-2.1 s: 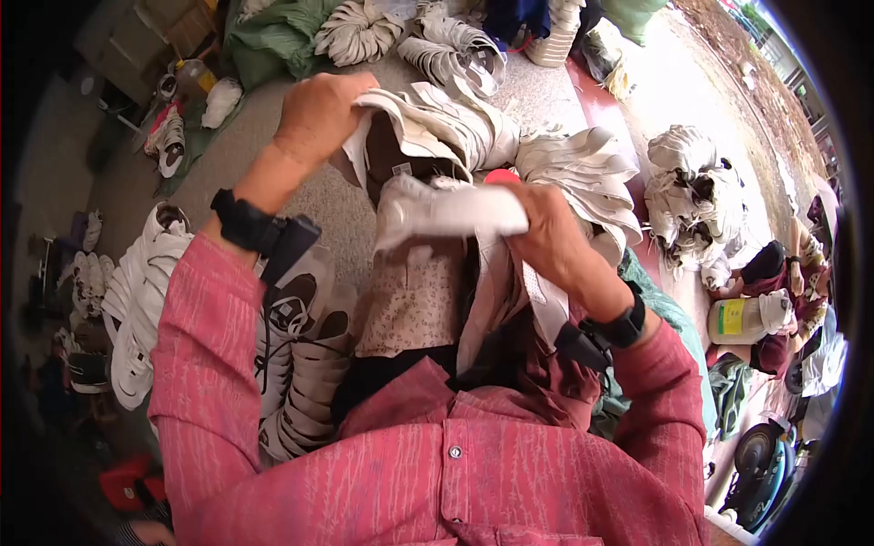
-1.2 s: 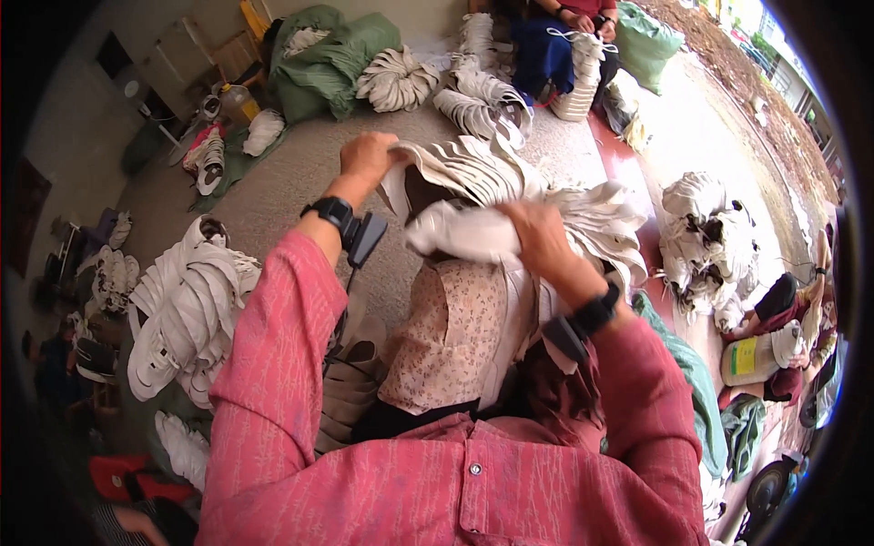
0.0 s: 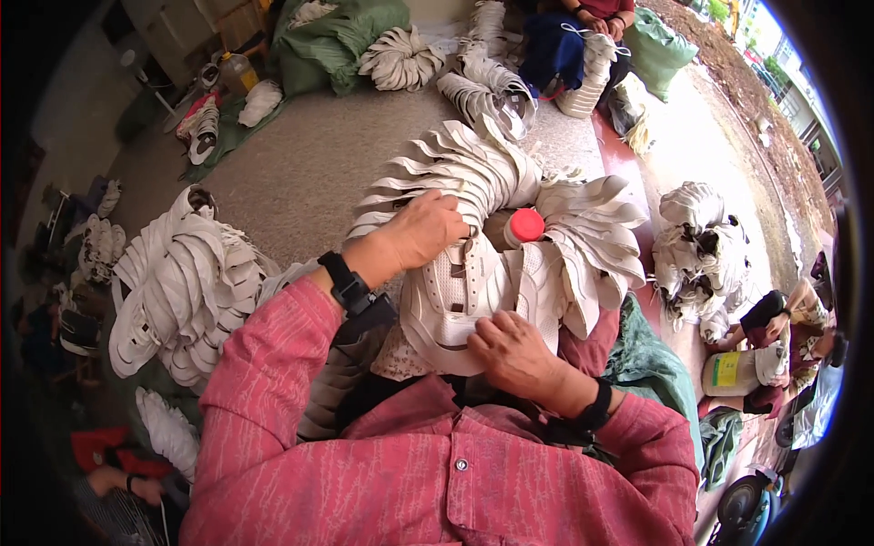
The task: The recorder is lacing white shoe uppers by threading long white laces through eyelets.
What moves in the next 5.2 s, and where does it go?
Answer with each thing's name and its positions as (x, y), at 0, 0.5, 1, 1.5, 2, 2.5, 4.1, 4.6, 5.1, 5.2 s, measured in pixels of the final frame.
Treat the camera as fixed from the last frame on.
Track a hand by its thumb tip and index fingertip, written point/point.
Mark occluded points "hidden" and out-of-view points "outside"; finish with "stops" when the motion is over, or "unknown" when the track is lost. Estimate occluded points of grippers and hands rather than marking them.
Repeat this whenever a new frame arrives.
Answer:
long white shoelace: hidden hidden hidden hidden hidden hidden (595, 401) (511, 354) (473, 355) (474, 352)
left hand: (451, 234)/(458, 236) (364, 241)/(367, 243) (398, 302)/(415, 295) (453, 243)/(461, 235) (469, 252)/(478, 243) (442, 296)/(446, 280) (487, 386)/(509, 323) (277, 364)/(282, 376) (243, 309)/(252, 331) (240, 306)/(249, 318)
right hand: (484, 359)/(480, 344) (494, 365)/(492, 356) (472, 369)/(474, 351) (460, 254)/(468, 228) (504, 272)/(499, 246) (633, 333)/(627, 322) (494, 403)/(492, 390) (681, 286)/(677, 284) (714, 334)/(710, 324) (716, 336)/(716, 331)

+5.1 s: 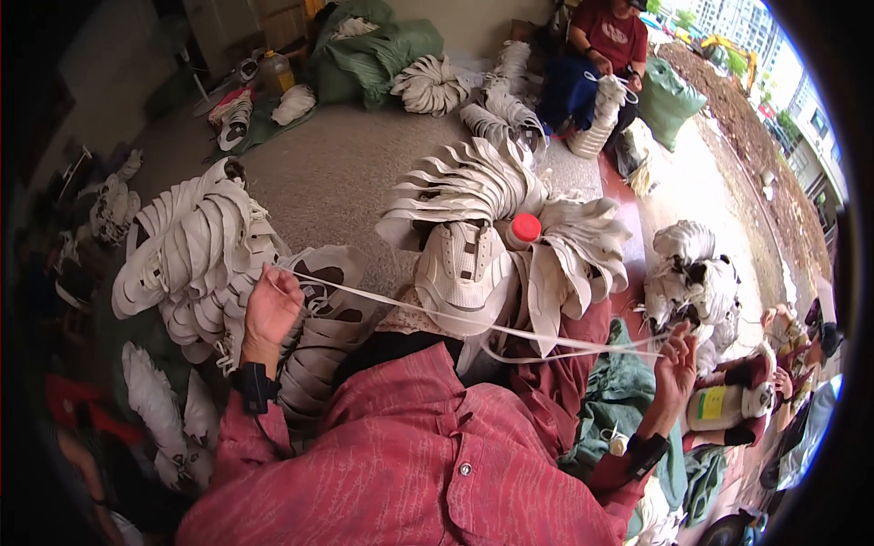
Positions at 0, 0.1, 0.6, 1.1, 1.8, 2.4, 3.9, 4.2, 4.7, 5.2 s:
long white shoelace: (471, 325) (472, 325) (452, 378) (460, 370) (465, 375) (461, 373) (464, 276) (470, 276) (473, 278) (467, 275)
left hand: (264, 264)/(270, 284) (260, 263)/(267, 275) (222, 247)/(231, 239) (467, 266)/(468, 260) (460, 277)/(460, 273) (458, 284)/(458, 262) (273, 266)/(281, 266) (262, 256)/(264, 264) (202, 288)/(203, 280) (296, 226)/(309, 217)
right hand: (696, 341)/(692, 331) (699, 346)/(699, 340) (717, 411)/(717, 410) (497, 275)/(494, 270) (484, 291)/(484, 287) (477, 283)/(479, 279) (697, 379)/(704, 362) (743, 419)/(751, 400) (704, 427)/(704, 420) (585, 267)/(576, 258)

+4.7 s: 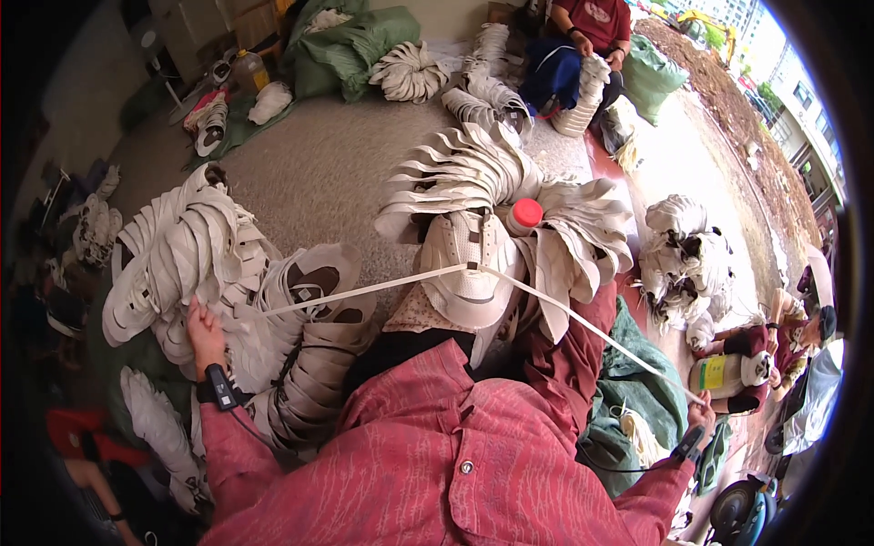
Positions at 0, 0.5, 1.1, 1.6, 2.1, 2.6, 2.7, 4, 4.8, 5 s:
long white shoelace: (474, 266) (472, 266) (484, 271) (485, 270) (505, 273) (460, 272) (456, 271) (464, 275) (485, 281) (487, 284)
left hand: (194, 303)/(194, 294) (288, 229)/(300, 218) (480, 259)/(476, 256) (485, 262)/(480, 259) (483, 263)/(488, 258) (426, 185)/(434, 184) (421, 199)/(434, 189) (451, 265)/(441, 263) (438, 273)/(453, 247) (442, 278)/(451, 255)
right hand: (709, 398)/(709, 390) (591, 250)/(582, 241) (496, 276)/(495, 286) (495, 273)/(492, 248) (503, 276)/(502, 253) (479, 267)/(486, 255) (473, 263)/(481, 254) (470, 264)/(468, 275) (468, 249)/(465, 253) (469, 253)/(467, 255)

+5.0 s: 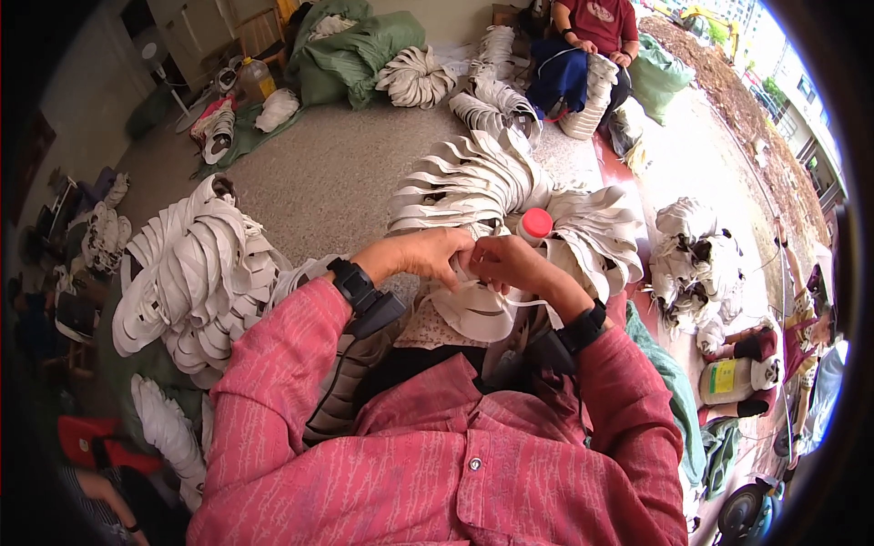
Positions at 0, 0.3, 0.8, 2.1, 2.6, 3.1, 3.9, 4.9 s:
white shoe upper: (475, 291) (478, 294) (477, 285) (485, 285) (477, 281) (479, 271) (478, 285) (480, 283)
long white shoelace: (497, 296) (498, 294) (493, 275) (493, 266) (578, 207) (558, 225) (526, 253) (516, 253)
left hand: (452, 291)/(461, 268) (461, 293)/(453, 274) (490, 259)/(489, 238) (473, 276)/(479, 259) (492, 375)/(507, 338) (484, 324)/(488, 306) (469, 287)/(466, 277) (463, 275)/(461, 269)
right hand: (478, 265)/(476, 268) (477, 280)/(466, 279) (509, 223)/(507, 221) (487, 219)/(490, 223) (694, 70)/(686, 70) unknown

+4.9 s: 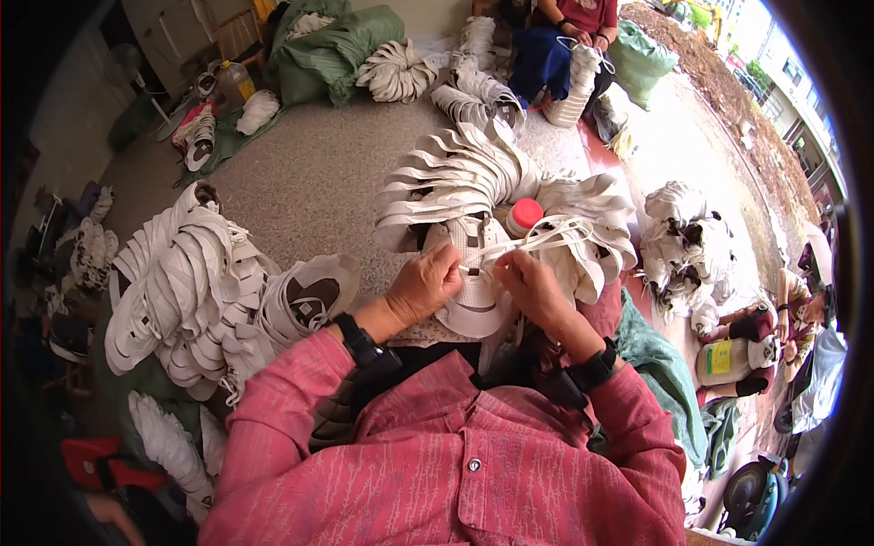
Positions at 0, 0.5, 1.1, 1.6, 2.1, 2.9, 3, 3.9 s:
long white shoelace: (508, 246) (476, 257) (504, 236) (505, 251) (506, 250) (507, 248) (506, 247) (505, 236)
left hand: (454, 270)/(452, 264) (464, 294)/(454, 292) (465, 274)/(462, 267) (461, 272)/(458, 269) (464, 275)/(465, 270) (461, 274)/(462, 271) (461, 276)/(464, 270) (468, 271)/(464, 269)
right hand: (497, 276)/(499, 269) (476, 235)/(482, 227) (497, 273)/(503, 279) (507, 269)/(505, 272) (510, 267)/(503, 272) (502, 266)/(502, 280) (504, 267)/(504, 276) (489, 274)/(494, 271)

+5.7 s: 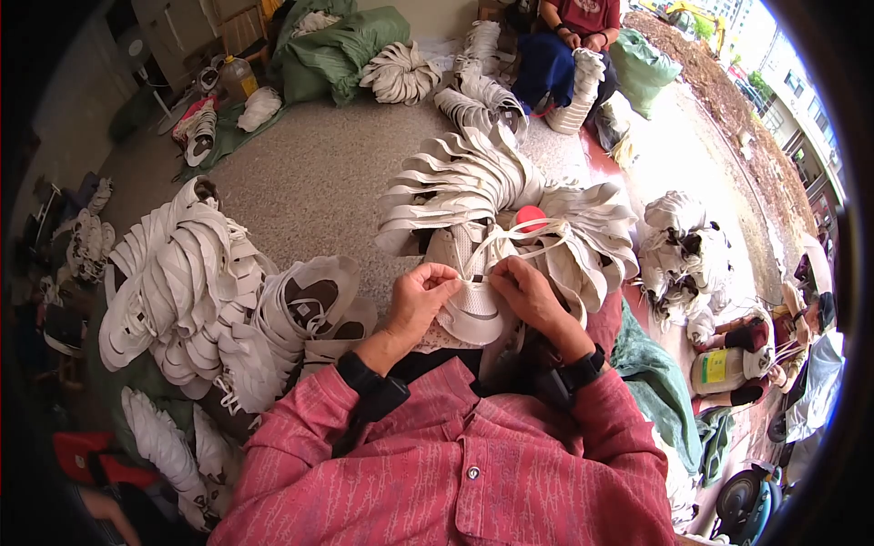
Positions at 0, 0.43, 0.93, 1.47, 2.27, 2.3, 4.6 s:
long white shoelace: (497, 240) (498, 244) (507, 231) (490, 239) (476, 256) (477, 255) (624, 183)
left hand: (460, 280)/(455, 277) (450, 271)/(450, 284) (478, 354)/(494, 325) (481, 358)/(494, 328) (477, 240)/(481, 233) (479, 242)/(482, 234) (471, 279)/(467, 271)
right hand: (495, 281)/(499, 277) (496, 278)/(499, 275) (473, 270)/(480, 259) (507, 229)/(509, 216) (489, 247)/(483, 224) (488, 249)/(482, 225) unknown

